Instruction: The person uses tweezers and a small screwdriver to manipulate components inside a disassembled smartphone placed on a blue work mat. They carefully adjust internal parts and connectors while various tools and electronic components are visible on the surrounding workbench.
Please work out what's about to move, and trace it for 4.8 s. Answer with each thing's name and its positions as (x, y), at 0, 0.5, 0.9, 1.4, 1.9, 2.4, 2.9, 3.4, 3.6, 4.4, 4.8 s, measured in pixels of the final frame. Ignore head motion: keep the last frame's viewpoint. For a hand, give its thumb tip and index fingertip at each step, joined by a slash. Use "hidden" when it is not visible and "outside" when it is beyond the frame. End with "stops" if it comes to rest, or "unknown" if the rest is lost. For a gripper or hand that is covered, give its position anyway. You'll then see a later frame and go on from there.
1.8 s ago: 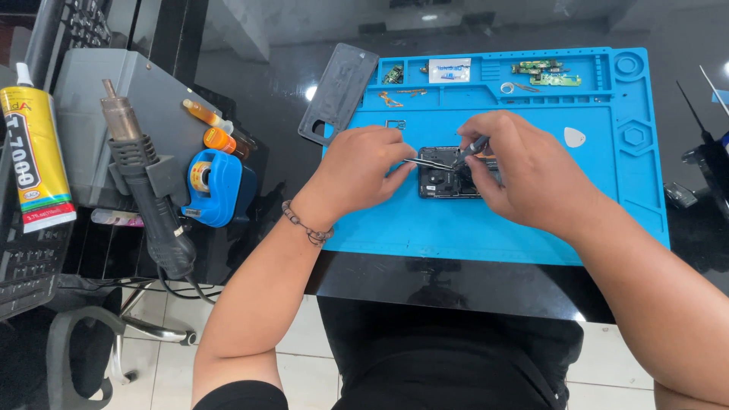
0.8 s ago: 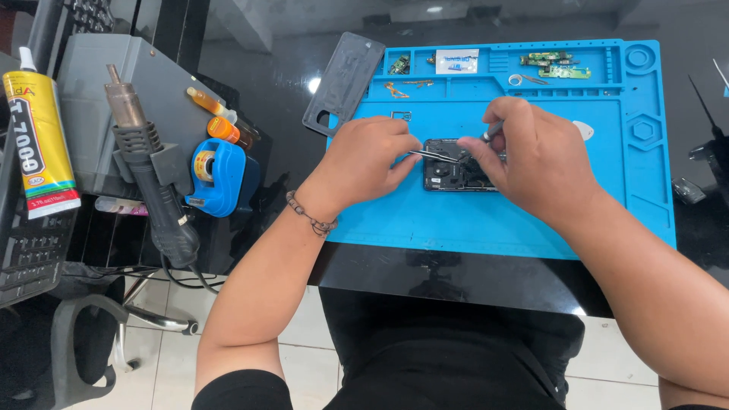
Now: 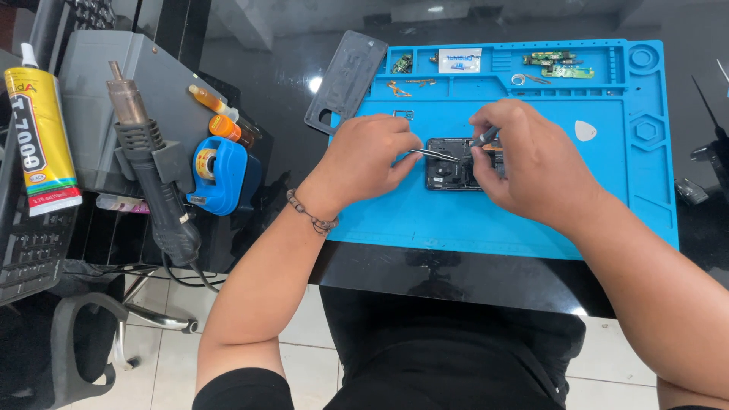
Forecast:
left hand: (421, 157)/(415, 152) (420, 158)/(412, 154) (419, 157)/(414, 149) (420, 157)/(413, 154) (420, 158)/(414, 154) (418, 157)/(415, 152) (419, 156)/(415, 151) (419, 157)/(414, 152) (420, 158)/(415, 151) (419, 157)/(409, 156) (417, 152)/(397, 158)
right hand: (478, 153)/(479, 123) (473, 146)/(488, 118) (480, 156)/(484, 127) (478, 157)/(479, 129) (477, 148)/(484, 115) (478, 146)/(492, 118) (474, 144)/(491, 119) (473, 144)/(493, 119) (479, 150)/(485, 125) (471, 146)/(495, 122) (471, 146)/(496, 121)

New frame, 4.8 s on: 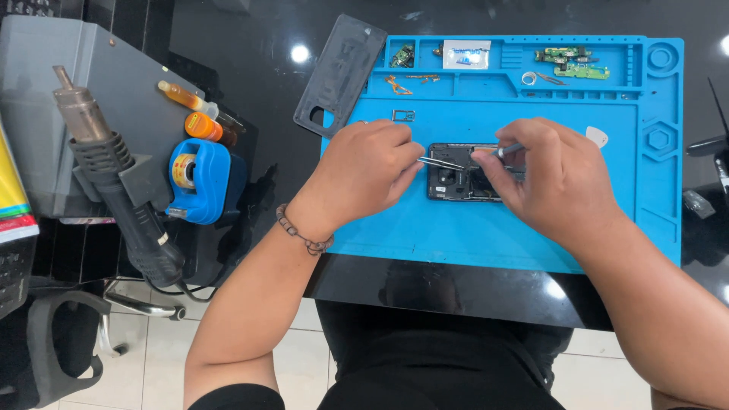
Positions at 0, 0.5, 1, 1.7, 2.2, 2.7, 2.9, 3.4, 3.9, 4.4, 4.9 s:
metal tweezers: (428, 161) (428, 158) (420, 148) (374, 109) (375, 111) stops
small grey screwdriver: (507, 150) (506, 151) (518, 137) (453, 92) (450, 95) (452, 93) (451, 94) (447, 96) (445, 98) (451, 95) (461, 94)
left hand: (419, 162)/(397, 169) (418, 158)/(401, 167) (410, 148)/(402, 149) (366, 110)/(352, 127) (367, 113)/(351, 131) (366, 113)/(353, 128) (366, 112)/(352, 127) (357, 113)/(347, 138) (349, 118)/(343, 144) (363, 117)/(350, 135) (366, 120)/(353, 129)
right hand: (479, 159)/(509, 136) (491, 160)/(511, 134) (503, 147)/(533, 124) (442, 104)/(459, 79) (440, 105)/(457, 83) (441, 104)/(458, 81) (440, 105)/(457, 82) (434, 109)/(451, 83) (434, 110)/(451, 84) (438, 105)/(457, 80) (446, 102)/(460, 89)

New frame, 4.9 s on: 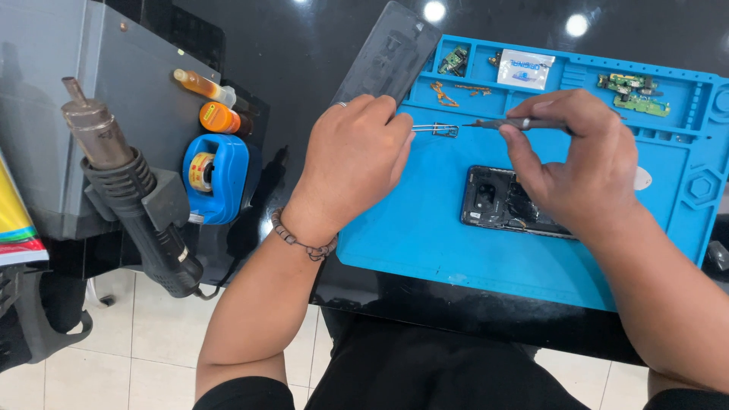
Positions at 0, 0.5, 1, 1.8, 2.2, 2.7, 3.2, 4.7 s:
metal tweezers: (418, 129) (457, 163) (463, 180) (456, 177) (454, 177) (456, 179) (459, 182) (458, 201)
small grey screwdriver: (524, 124) (586, 205) (548, 216) (535, 220) (536, 221) (527, 225) (510, 225) (521, 219)
left hand: (409, 132)/(394, 141) (448, 164)/(434, 167) (455, 180)/(443, 179) (449, 173)/(425, 182) (446, 172)/(422, 184) (440, 170)/(418, 189) (425, 170)/(418, 192) (428, 195)/(413, 208)
right hand: (504, 129)/(524, 118) (570, 205)/(619, 183) (526, 218)/(560, 200) (518, 228)/(546, 214) (520, 226)/(548, 215) (505, 228)/(540, 221) (507, 238)/(520, 232) (512, 227)/(535, 221)

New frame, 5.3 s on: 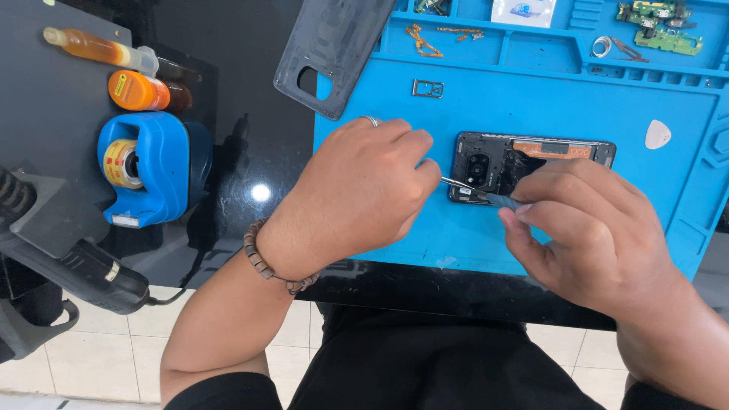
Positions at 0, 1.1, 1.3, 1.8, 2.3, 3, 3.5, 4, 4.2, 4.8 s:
left hand: (408, 169)/(393, 197) (419, 168)/(388, 195) (421, 165)/(388, 198) (430, 169)/(391, 194) (428, 167)/(389, 194) (430, 170)/(391, 193) stops
right hand: (507, 211)/(533, 212) (501, 206)/(539, 205) (521, 211)/(529, 210) (501, 206)/(535, 207) (484, 220)/(539, 206) (488, 225)/(544, 198) (520, 216)/(544, 209) (517, 210)/(548, 203) (517, 215)/(545, 205) (531, 212)/(548, 214)

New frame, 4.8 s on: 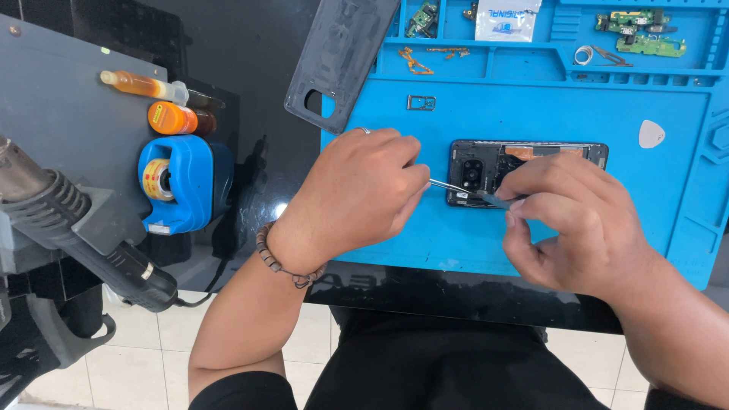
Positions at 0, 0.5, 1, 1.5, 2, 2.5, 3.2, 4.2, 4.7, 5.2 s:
small grey screwdriver: (503, 204) (514, 201) (508, 202) (502, 204) (510, 202) (514, 204) (517, 204) (508, 206) (512, 202) (521, 204)
right hand: (515, 208)/(525, 208) (497, 204)/(529, 198) (493, 220)/(523, 197) (511, 211)/(523, 209) (496, 205)/(527, 201) (480, 218)/(531, 202) (485, 211)/(531, 202) (510, 212)/(523, 207) (504, 206)/(529, 199) (488, 213)/(537, 199)

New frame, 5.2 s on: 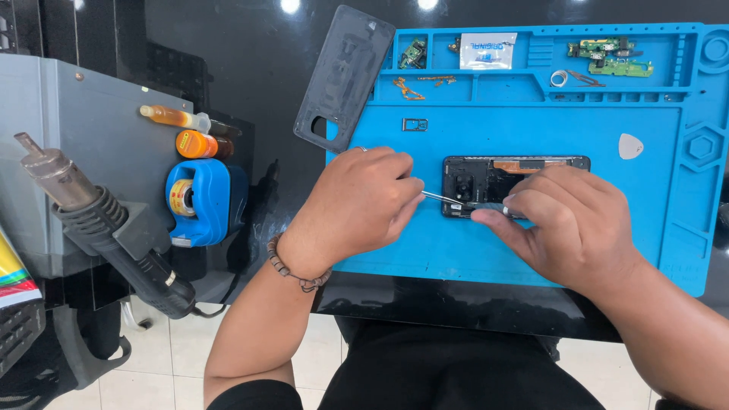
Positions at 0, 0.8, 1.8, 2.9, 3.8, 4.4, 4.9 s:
small grey screwdriver: (503, 210) (500, 210) (487, 212) (501, 211) (503, 210) (507, 207) (491, 212)
right hand: (475, 219)/(516, 204) (482, 214)/(512, 208) (494, 219)/(500, 217) (472, 230)/(513, 203) (481, 210)/(515, 204) (475, 223)/(519, 196) (496, 221)/(501, 214)

